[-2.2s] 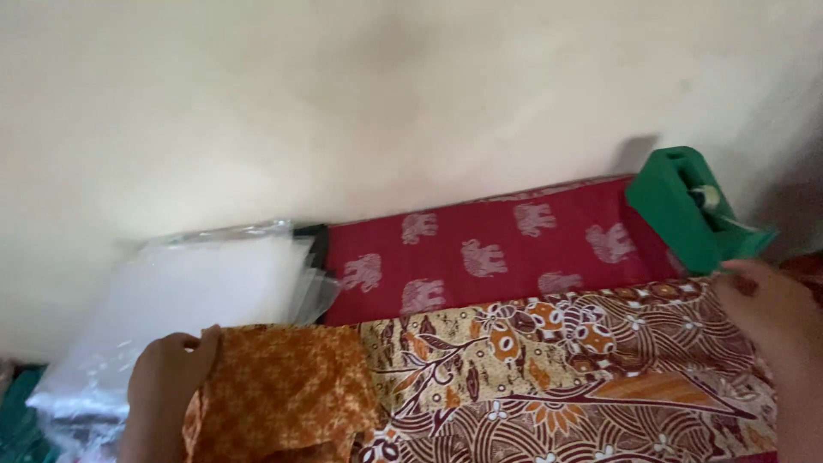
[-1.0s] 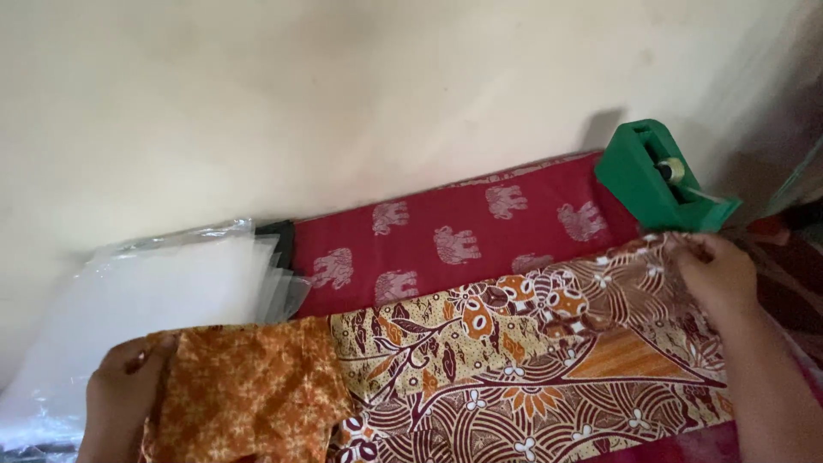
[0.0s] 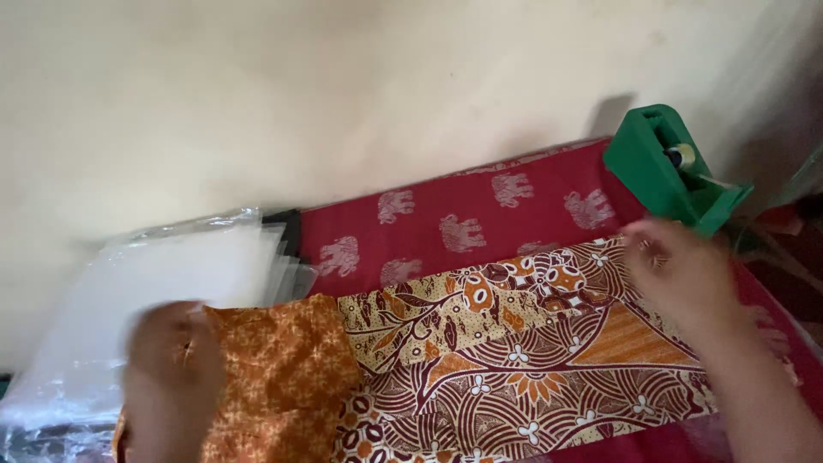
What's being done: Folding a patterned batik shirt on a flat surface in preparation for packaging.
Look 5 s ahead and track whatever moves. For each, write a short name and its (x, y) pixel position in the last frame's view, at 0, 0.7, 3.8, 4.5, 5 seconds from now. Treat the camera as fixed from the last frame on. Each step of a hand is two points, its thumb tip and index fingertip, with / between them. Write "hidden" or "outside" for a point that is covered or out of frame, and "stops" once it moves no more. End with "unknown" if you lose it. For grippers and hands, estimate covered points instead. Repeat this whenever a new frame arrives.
orange and brown batik shirt: (450, 360) (454, 361) (470, 365) (462, 377) (467, 377)
left hand: (227, 367)/(210, 347) (442, 376)/(417, 338) (248, 376)/(240, 365) (225, 352)/(206, 343) (196, 335)/(169, 348)
right hand: (628, 255)/(628, 239) (527, 341)/(524, 311) (725, 303)/(731, 290) (720, 266)/(730, 252) (681, 257)/(711, 230)

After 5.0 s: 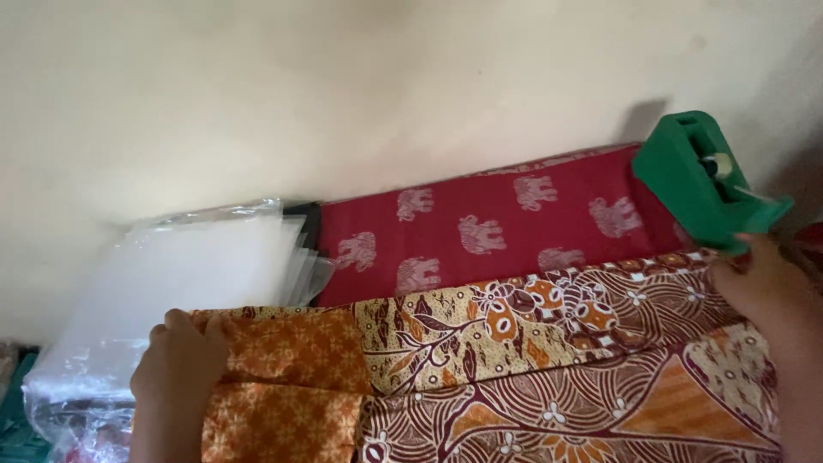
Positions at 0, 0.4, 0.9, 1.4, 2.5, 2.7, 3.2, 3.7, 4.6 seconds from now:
left hand: (212, 322)/(186, 333) (231, 337)/(217, 358) (187, 321)/(180, 348) (184, 302)/(179, 308) (224, 379)/(193, 396) (216, 382)/(210, 381) (215, 348)/(217, 343) (224, 311)/(223, 302) (326, 350)/(369, 331)
right hand: (717, 267)/(752, 240) (723, 267)/(730, 253) (722, 267)/(732, 252) (734, 253)/(741, 238) (713, 262)/(725, 245) (711, 261)/(724, 243) (703, 260)/(721, 234) (704, 263)/(730, 242) (694, 267)/(721, 246)

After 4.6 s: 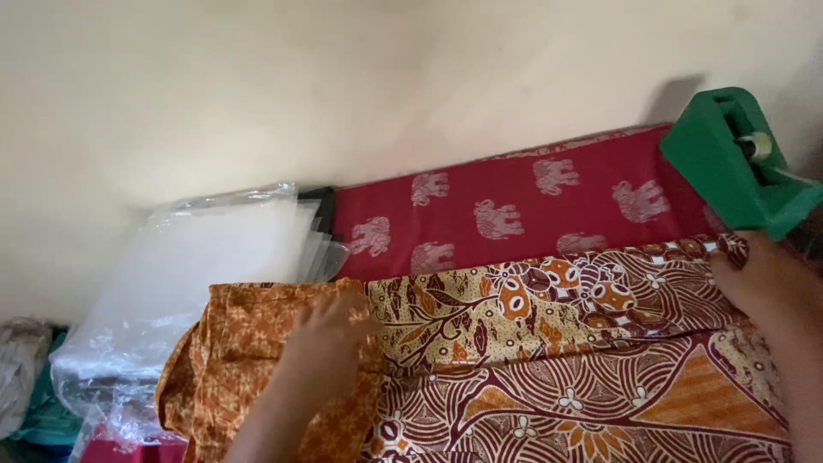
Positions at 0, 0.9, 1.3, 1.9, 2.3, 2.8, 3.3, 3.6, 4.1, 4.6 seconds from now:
left hand: (340, 339)/(382, 322) (402, 379)/(389, 360) (252, 315)/(244, 313) (205, 287)/(193, 262) outside (282, 365)/(283, 318) (324, 362)/(300, 311) (372, 348)/(374, 295) (646, 397)/(615, 319) (636, 400)/(616, 324)
right hand: (722, 262)/(752, 240) (720, 260)/(747, 240) (739, 253)/(763, 233) (748, 245)/(746, 224) (719, 237)/(718, 218) (671, 278)/(688, 239) (657, 325)/(669, 275) (785, 337)/(810, 312) (760, 296)/(789, 328) (758, 292)/(763, 320)

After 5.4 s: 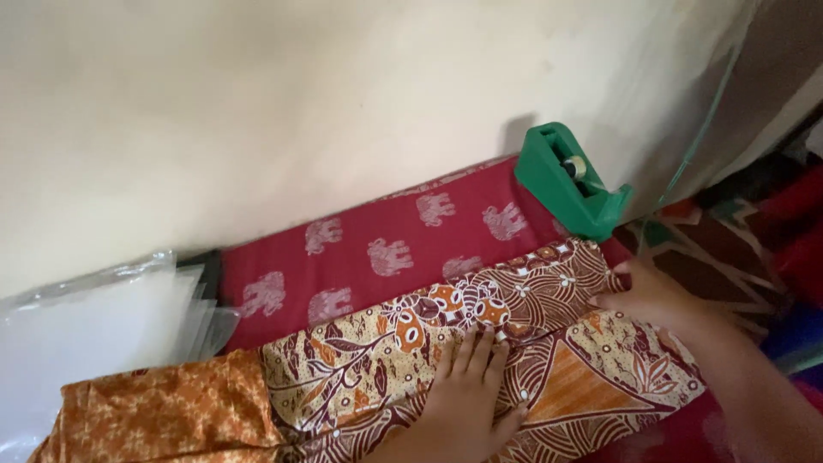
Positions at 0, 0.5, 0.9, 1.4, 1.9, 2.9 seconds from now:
orange and brown batik shirt: (388, 396) (387, 396) (389, 395) (387, 387) (358, 388) (361, 391)
left hand: (522, 410)/(502, 344) (523, 408)/(502, 343) (523, 406)/(501, 343) (474, 337)/(481, 319) (467, 335)/(449, 321) (457, 403)/(410, 348)
right hand: (599, 306)/(618, 274) (598, 293)/(594, 291) (598, 292)/(593, 272) (547, 303)/(545, 289) (513, 298)/(494, 285) (515, 430)/(518, 426)

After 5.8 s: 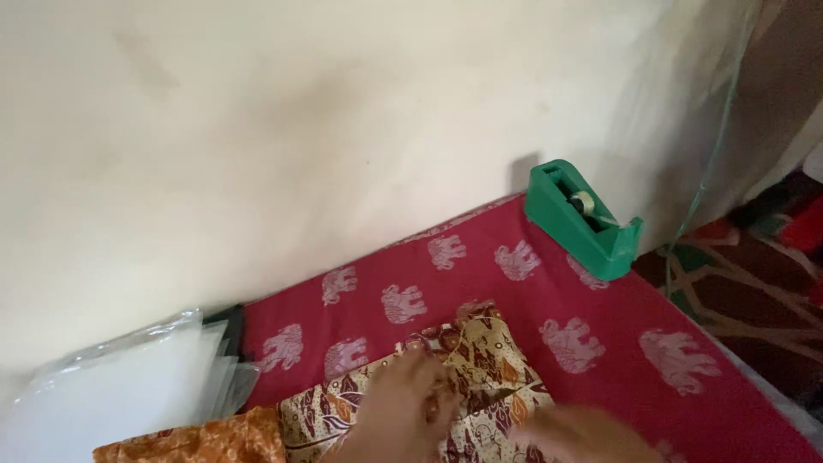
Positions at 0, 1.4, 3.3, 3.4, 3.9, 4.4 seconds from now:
orange and brown batik shirt: (354, 422) (359, 422) (354, 422) (356, 421) (345, 439) (337, 450)
left hand: (452, 402)/(447, 372) (449, 433)/(448, 434) (463, 417)/(461, 406) (451, 419)/(454, 397) (449, 443)/(445, 387) (431, 419)/(403, 372)
right hand: (525, 458)/(509, 423) (499, 427)/(495, 425) (487, 425)/(457, 382) (487, 429)/(457, 379) outside/(456, 374) outside/(458, 444)

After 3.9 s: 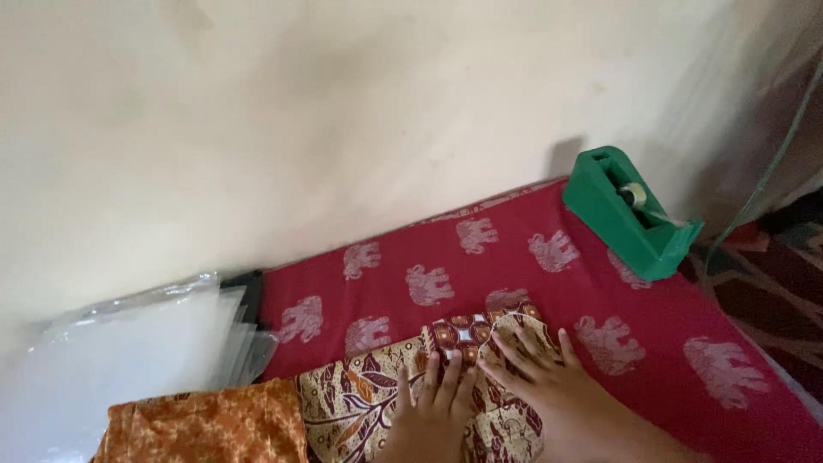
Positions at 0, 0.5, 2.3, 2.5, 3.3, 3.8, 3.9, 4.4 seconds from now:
left hand: (465, 427)/(468, 372) (456, 404)/(426, 352) (475, 441)/(465, 421) (464, 430)/(458, 418) outside/(468, 369) (489, 431)/(438, 352) (488, 412)/(441, 347) (498, 412)/(455, 344)
right hand: outside/(479, 359) outside/(477, 430) unknown

